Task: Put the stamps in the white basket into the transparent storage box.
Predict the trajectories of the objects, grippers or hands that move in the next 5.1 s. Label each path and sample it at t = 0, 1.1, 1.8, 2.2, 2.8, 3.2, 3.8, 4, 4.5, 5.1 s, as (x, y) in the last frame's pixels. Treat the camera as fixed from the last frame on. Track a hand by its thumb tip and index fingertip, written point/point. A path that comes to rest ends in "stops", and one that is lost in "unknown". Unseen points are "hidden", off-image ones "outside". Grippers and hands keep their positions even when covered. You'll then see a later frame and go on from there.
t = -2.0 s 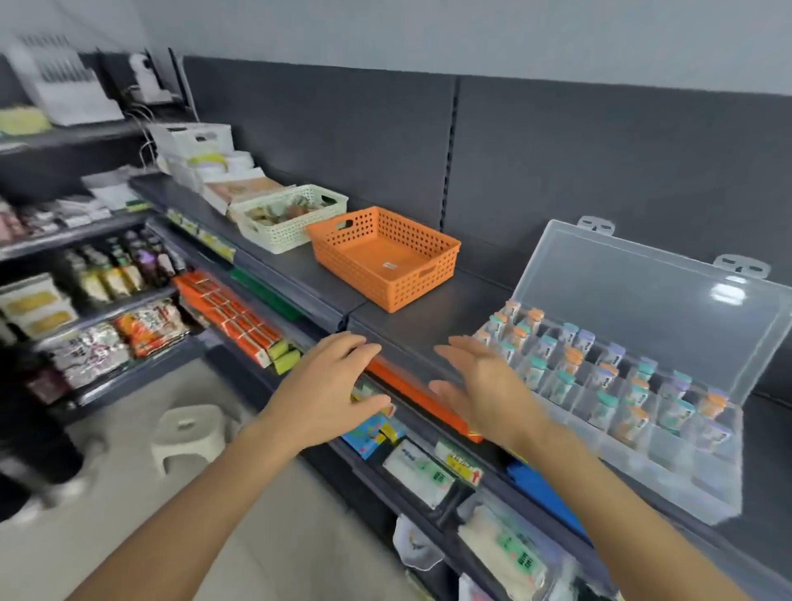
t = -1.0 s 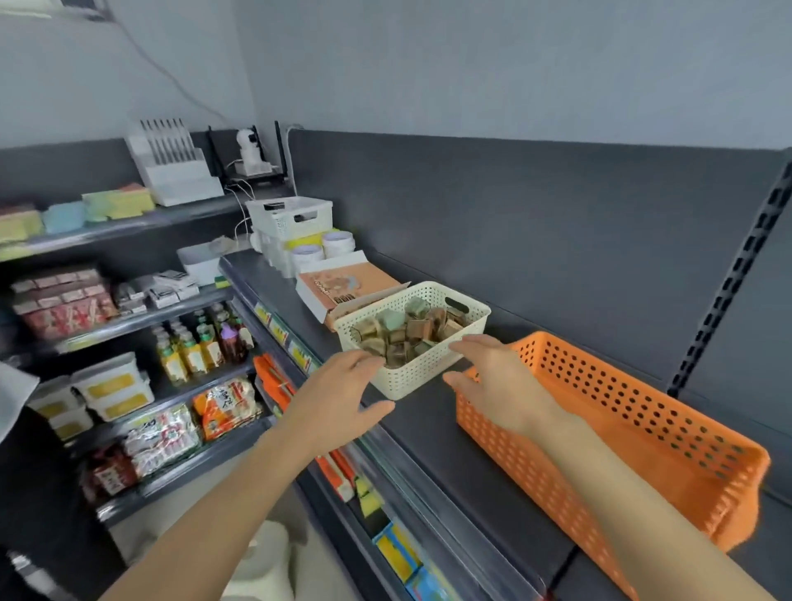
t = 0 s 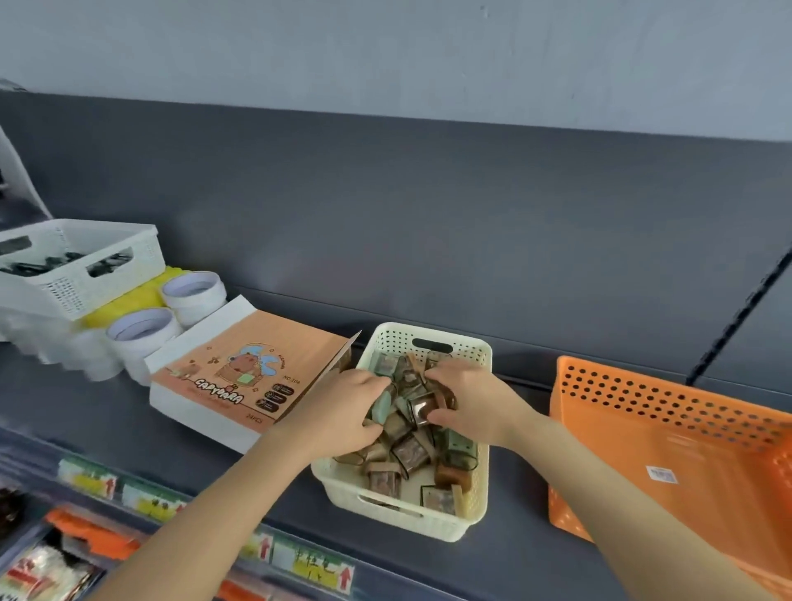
green stamp: (381, 404) (371, 390) (373, 405) (437, 430) (384, 391) (374, 385) (376, 388) (378, 382) (480, 373) outside
green stamp: (459, 447) (459, 447) (459, 447) (459, 447) (415, 389) (408, 384) (407, 388) (411, 376) (519, 374) outside
dark brown stamp: hidden hidden (452, 352) (480, 343) (454, 378) (458, 381) (467, 357) (497, 351) (628, 419) outside
khaki stamp: hidden hidden (467, 403) (467, 403) (467, 403) (467, 403) (444, 387) (459, 365) (576, 408) outside
left hand: (385, 415)/(396, 365) (386, 397)/(394, 368) (393, 417)/(397, 397) (467, 464)/(464, 414) (424, 408)/(420, 378) (413, 393)/(406, 353) (407, 404)/(409, 362) (408, 396)/(416, 356) (517, 378)/(526, 354) outside
right hand: (426, 409)/(422, 365) (424, 428)/(419, 400) (448, 362)/(436, 348) (464, 353)/(460, 335) (462, 398)/(452, 380) (469, 398)/(448, 384) (447, 375)/(446, 362) (465, 358)/(471, 348) (584, 417)/(593, 396) outside

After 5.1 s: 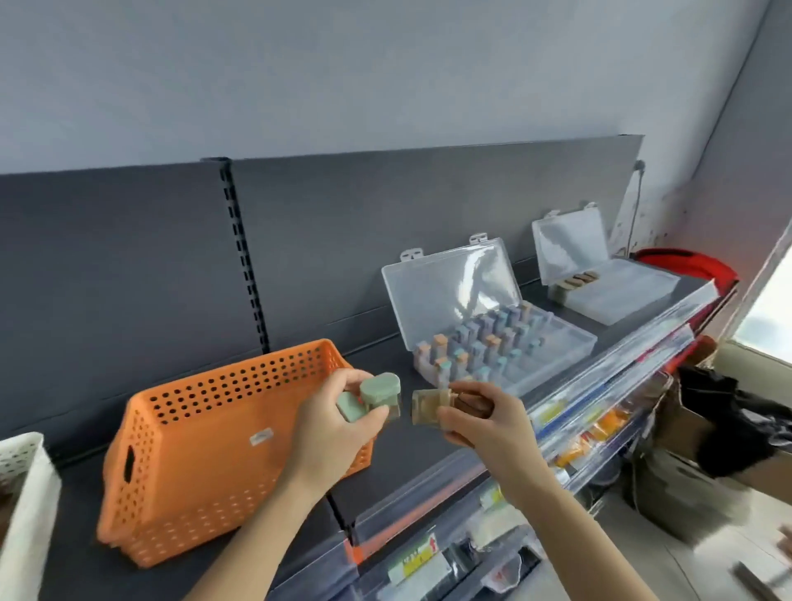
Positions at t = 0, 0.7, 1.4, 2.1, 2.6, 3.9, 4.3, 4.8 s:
green stamp: (351, 405) (609, 329) (630, 274) (621, 258) hidden (605, 257) (620, 250) (626, 251)
green stamp: (381, 394) (632, 323) (645, 273) (629, 256) (611, 255) (608, 269) stops
dark brown stamp: (471, 403) (715, 359) (710, 286) (670, 254) (644, 247) (609, 262) (621, 246) (643, 241)
khaki stamp: (431, 405) (672, 356) (680, 289) (651, 259) (631, 253) hidden (608, 269) (608, 269)
left hand: (387, 412)/(379, 387) (632, 334)/(631, 314) (646, 278)/(639, 269) (629, 259)/(622, 255) (615, 255)/(601, 246) (606, 262)/(589, 250) (622, 257)/(612, 246) (628, 258)/(619, 245)
right hand: (440, 414)/(443, 393) (680, 362)/(687, 347) (688, 290)/(691, 279) (657, 260)/(655, 251) (635, 252)/(634, 243) (611, 264)/(609, 263) (623, 252)/(611, 247) (640, 238)/(638, 238)

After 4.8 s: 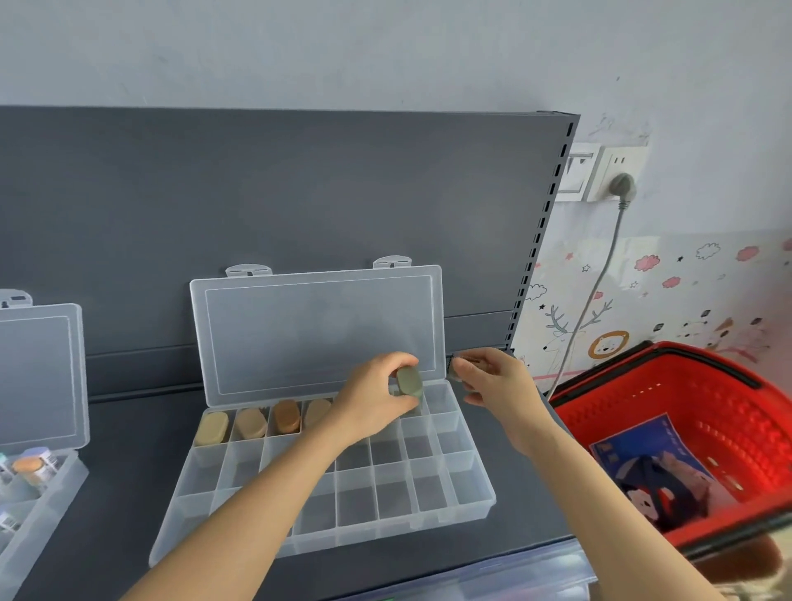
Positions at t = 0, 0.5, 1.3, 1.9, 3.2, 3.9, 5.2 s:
green stamp: (407, 382) (407, 402) (409, 401) (409, 401) hidden hidden hidden
dark brown stamp: (462, 369) (465, 378) (440, 400) hidden hidden hidden hidden
left hand: (415, 397)/(418, 361) (408, 405)/(419, 379) (391, 413)/(394, 374) (350, 414)/(342, 367) outside unknown
right hand: (455, 361)/(454, 359) (456, 388)/(457, 359) (448, 411)/(452, 413) (396, 403)/(388, 376) outside outside outside

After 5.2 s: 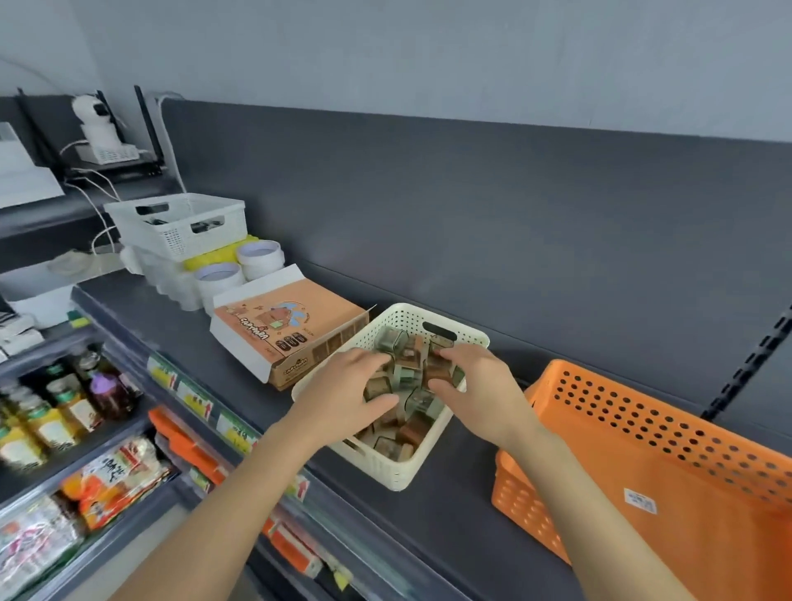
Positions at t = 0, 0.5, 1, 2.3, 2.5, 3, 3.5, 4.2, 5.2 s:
green stamp: hidden (411, 373) (384, 337) (345, 331) (343, 337) (384, 384) (400, 382) (425, 377) (687, 580)
tan stamp: hidden hidden (382, 410) (382, 410) (382, 410) (382, 410) (395, 401) (451, 364) outside
green stamp: hidden hidden hidden (373, 322) (376, 327) (411, 316) (425, 318) (511, 364) outside
green stamp: hidden (424, 401) (422, 402) hidden hidden (459, 341) (477, 360) (537, 434) hidden
left hand: (398, 390)/(393, 346) (411, 376)/(415, 362) (383, 338)/(395, 318) (364, 330)/(362, 331) (363, 340)/(361, 341) (395, 405)/(408, 374) (392, 417)/(413, 391) (457, 386)/(455, 341) outside
right hand: (433, 376)/(436, 359) (435, 347)/(448, 324) (408, 367)/(417, 356) (392, 333)/(409, 328) (388, 341)/(404, 344) (417, 331)/(441, 324) (439, 338)/(457, 326) (519, 386)/(525, 383) outside

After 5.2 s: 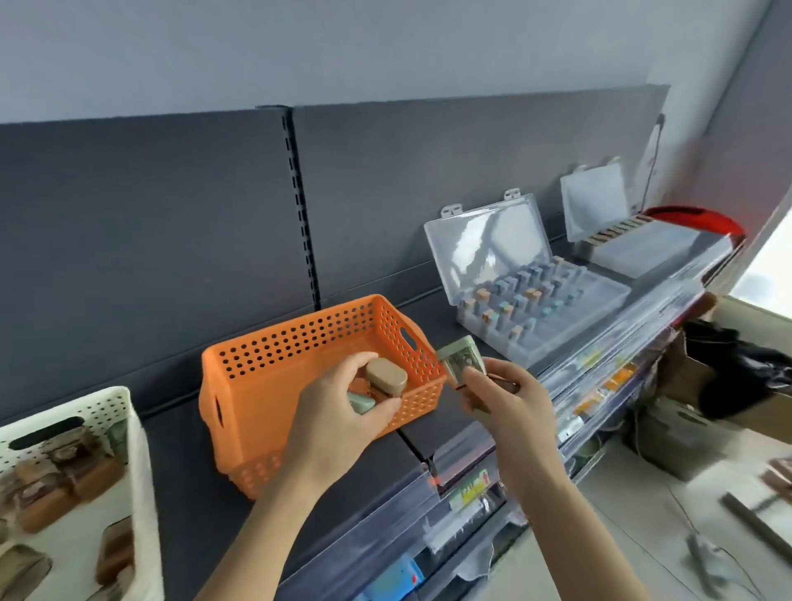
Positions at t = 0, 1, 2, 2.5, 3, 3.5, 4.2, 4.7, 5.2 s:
green stamp: (360, 401) (724, 298) (653, 222) (621, 236) (621, 231) (621, 227) (620, 229) (620, 224) (628, 233)
tan stamp: (386, 375) (774, 277) (697, 197) (665, 211) (659, 222) (680, 212) stops
green stamp: (462, 361) (787, 297) (701, 218) (676, 213) (665, 216) (658, 215) (645, 220) (633, 234) (633, 240)
green stamp: hidden hidden hidden hidden hidden (682, 218) hidden hidden (660, 218)
left hand: (398, 404)/(385, 356) (752, 305)/(747, 277) (665, 227)/(663, 210) (630, 239)/(624, 227) (626, 249)/(613, 233) (627, 223)/(618, 215) (621, 225)/(610, 216) (632, 225)/(616, 212) (638, 233)/(624, 219)
right hand: (466, 373)/(468, 365) (785, 306)/(781, 302) (699, 223)/(696, 222) (673, 219)/(669, 216) (663, 221)/(660, 217) (656, 220)/(657, 215) (645, 222)/(640, 213) (632, 236)/(634, 231) (647, 223)/(637, 216)

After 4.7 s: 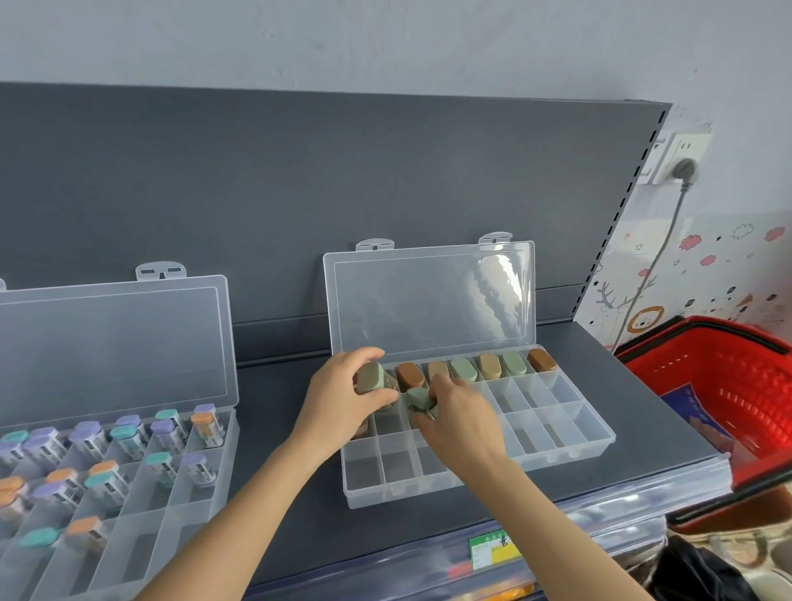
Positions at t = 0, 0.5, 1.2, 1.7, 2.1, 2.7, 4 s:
green stamp: (370, 378) (386, 398) (386, 414) (387, 415) (387, 415) hidden hidden
green stamp: hidden (470, 390) (480, 387) (456, 402) (451, 407) (451, 407) hidden
left hand: (396, 386)/(385, 347) (407, 408)/(404, 365) (412, 422)/(398, 376) (401, 419)/(389, 382) (401, 417)/(388, 378) (313, 439)/(287, 389) unknown
right hand: (418, 402)/(430, 393) (455, 387)/(458, 362) (463, 385)/(468, 361) (444, 418)/(440, 377) (445, 418)/(435, 380) (365, 428)/(353, 408) unknown

